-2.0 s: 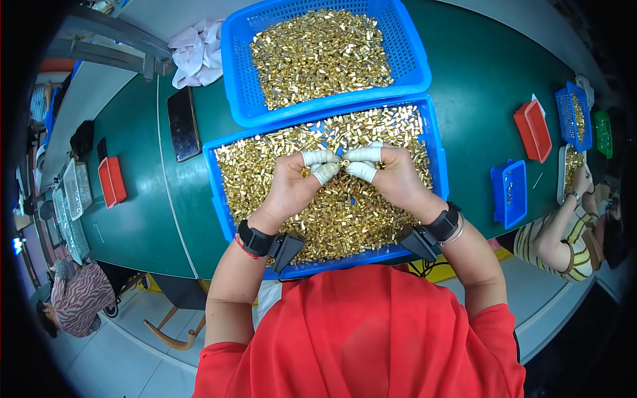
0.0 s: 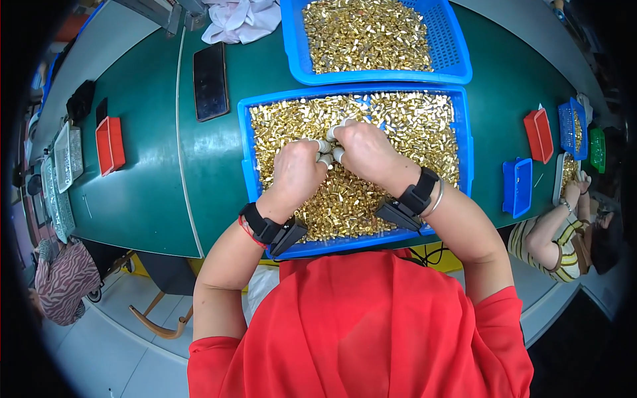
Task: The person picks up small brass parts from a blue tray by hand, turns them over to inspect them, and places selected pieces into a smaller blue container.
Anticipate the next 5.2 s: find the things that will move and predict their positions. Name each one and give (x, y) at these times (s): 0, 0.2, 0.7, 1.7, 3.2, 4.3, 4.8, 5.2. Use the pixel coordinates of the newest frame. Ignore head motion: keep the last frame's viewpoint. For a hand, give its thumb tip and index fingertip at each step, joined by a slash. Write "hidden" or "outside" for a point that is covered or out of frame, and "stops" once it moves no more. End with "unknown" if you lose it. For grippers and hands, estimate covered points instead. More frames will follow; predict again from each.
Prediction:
handful of small brass parts: hidden hidden hidden hidden (351, 159) hidden hidden (333, 169)
left hand: (322, 158)/(320, 155) (318, 154)/(316, 153) (341, 168)/(336, 162) (349, 169)/(345, 158) (339, 132)/(361, 129) (362, 175)/(364, 171) (375, 153)/(372, 147) (353, 161)/(362, 159)
right hand: (343, 149)/(343, 142) (340, 147)/(340, 140) (395, 141)/(387, 142) (367, 165)/(371, 158) (369, 169)/(365, 154) (410, 177)/(406, 179) (393, 157)/(395, 149) (407, 160)/(405, 156)

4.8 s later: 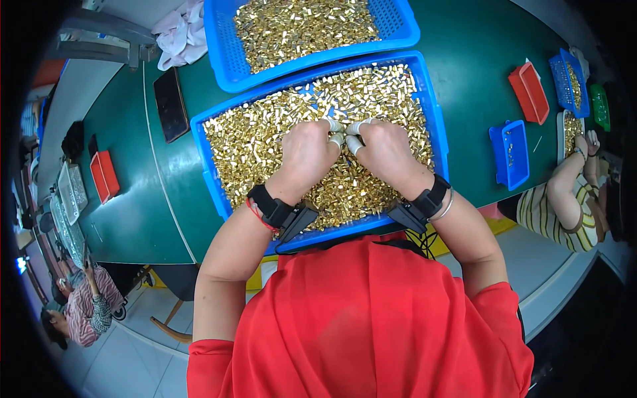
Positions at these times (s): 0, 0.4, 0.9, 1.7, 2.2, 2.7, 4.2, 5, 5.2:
left hand: (332, 141)/(329, 135) (299, 155)/(311, 150) (330, 169)/(333, 163) (332, 184)/(327, 182) (334, 181)/(330, 180) (331, 182)/(328, 181) (342, 191)/(347, 182) (338, 192)/(343, 187) (340, 194)/(344, 187)
right hand: (353, 141)/(355, 132) (364, 142)/(363, 139) (352, 175)/(357, 171) (350, 184)/(355, 178) (368, 184)/(366, 179) (358, 184)/(361, 183) (374, 200)/(374, 197) (362, 205)/(370, 202) (360, 206)/(367, 202)

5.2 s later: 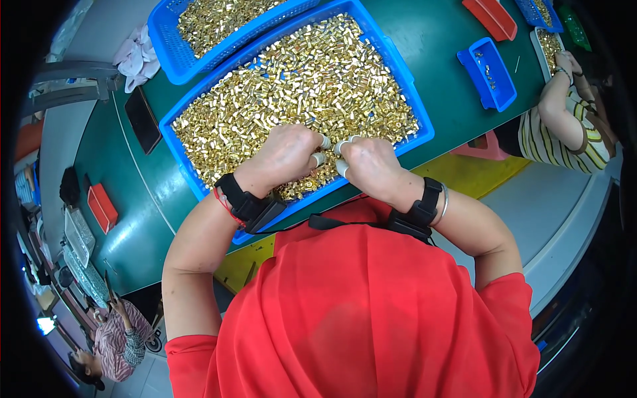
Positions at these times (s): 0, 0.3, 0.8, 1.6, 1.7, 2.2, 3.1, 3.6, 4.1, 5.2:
handful of small brass parts: hidden hidden hidden (214, 44) (196, 20) hidden hidden hidden hidden hidden
left hand: (316, 157)/(320, 150) (317, 156)/(319, 150) (317, 157)/(314, 152) (244, 41)/(244, 32) (220, 20)/(216, 8) (313, 144)/(316, 133) (325, 153)/(323, 147) (288, 157)/(294, 151) (322, 151)/(324, 143) (318, 139)/(314, 135)
right hand: (341, 164)/(348, 159) (338, 163)/(347, 159) (341, 161)/(346, 160) (247, 22)/(248, 12) (225, 0)/outside (341, 134)/(334, 126) (357, 140)/(353, 137) (338, 144)/(337, 143) (362, 138)/(357, 143) (349, 130)/(348, 125)

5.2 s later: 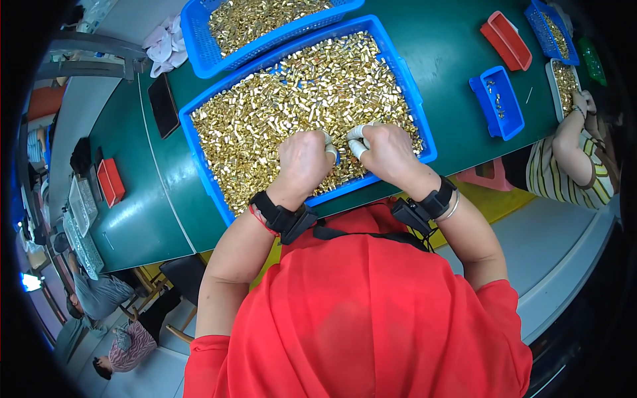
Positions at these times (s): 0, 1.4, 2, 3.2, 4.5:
left hand: (326, 148)/(323, 144) (335, 151)/(335, 145) (333, 150)/(330, 149) (331, 150)/(329, 141) (320, 132)/(315, 127)
right hand: (357, 143)/(356, 138) (361, 146)/(363, 149) (355, 148)/(357, 144) (343, 133)/(333, 136) (342, 130)/(344, 124)

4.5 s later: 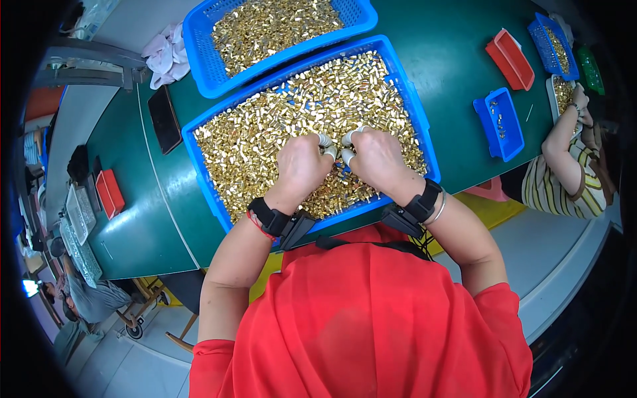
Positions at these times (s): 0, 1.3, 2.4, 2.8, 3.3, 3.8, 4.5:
handful of small brass parts: hidden (397, 156) hidden hidden hidden hidden (368, 182)
left hand: (326, 153)/(321, 148) (335, 150)/(337, 143) (329, 147)/(331, 144) (333, 166)/(333, 157) (334, 161)/(339, 162) (331, 155)/(343, 173) (323, 167)/(340, 175)
right hand: (348, 153)/(351, 146) (358, 152)/(356, 151) (355, 165)/(356, 165) (355, 165)/(356, 164) (372, 146)/(364, 146) (351, 161)/(344, 154) (361, 159)/(347, 163)

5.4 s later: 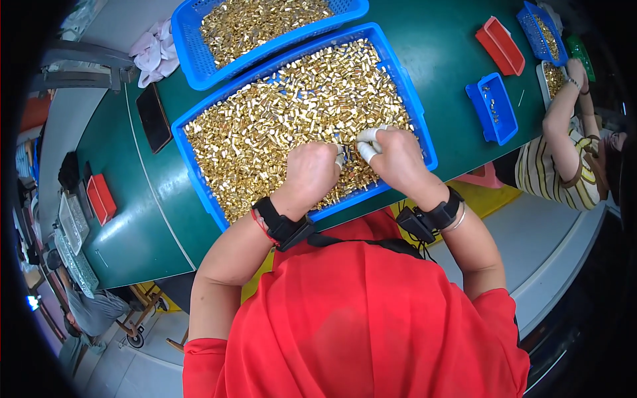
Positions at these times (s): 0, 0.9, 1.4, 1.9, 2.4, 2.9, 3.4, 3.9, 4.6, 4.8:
left hand: (335, 161)/(333, 155) (324, 152)/(323, 151) (318, 167)/(318, 164) (316, 169)/(315, 168) (306, 162)/(305, 163) (320, 163)/(321, 158) (317, 162)/(316, 160) (323, 164)/(322, 162) (320, 167)/(318, 169) (319, 165)/(317, 167)
right hand: (363, 144)/(363, 141) (358, 148)/(362, 148) (357, 142)/(362, 143) (353, 144)/(359, 144) (357, 140)/(355, 138) (353, 147)/(358, 144) (357, 147)/(358, 146) (350, 145)/(353, 141) (343, 160)/(342, 159) (339, 158)/(341, 155)

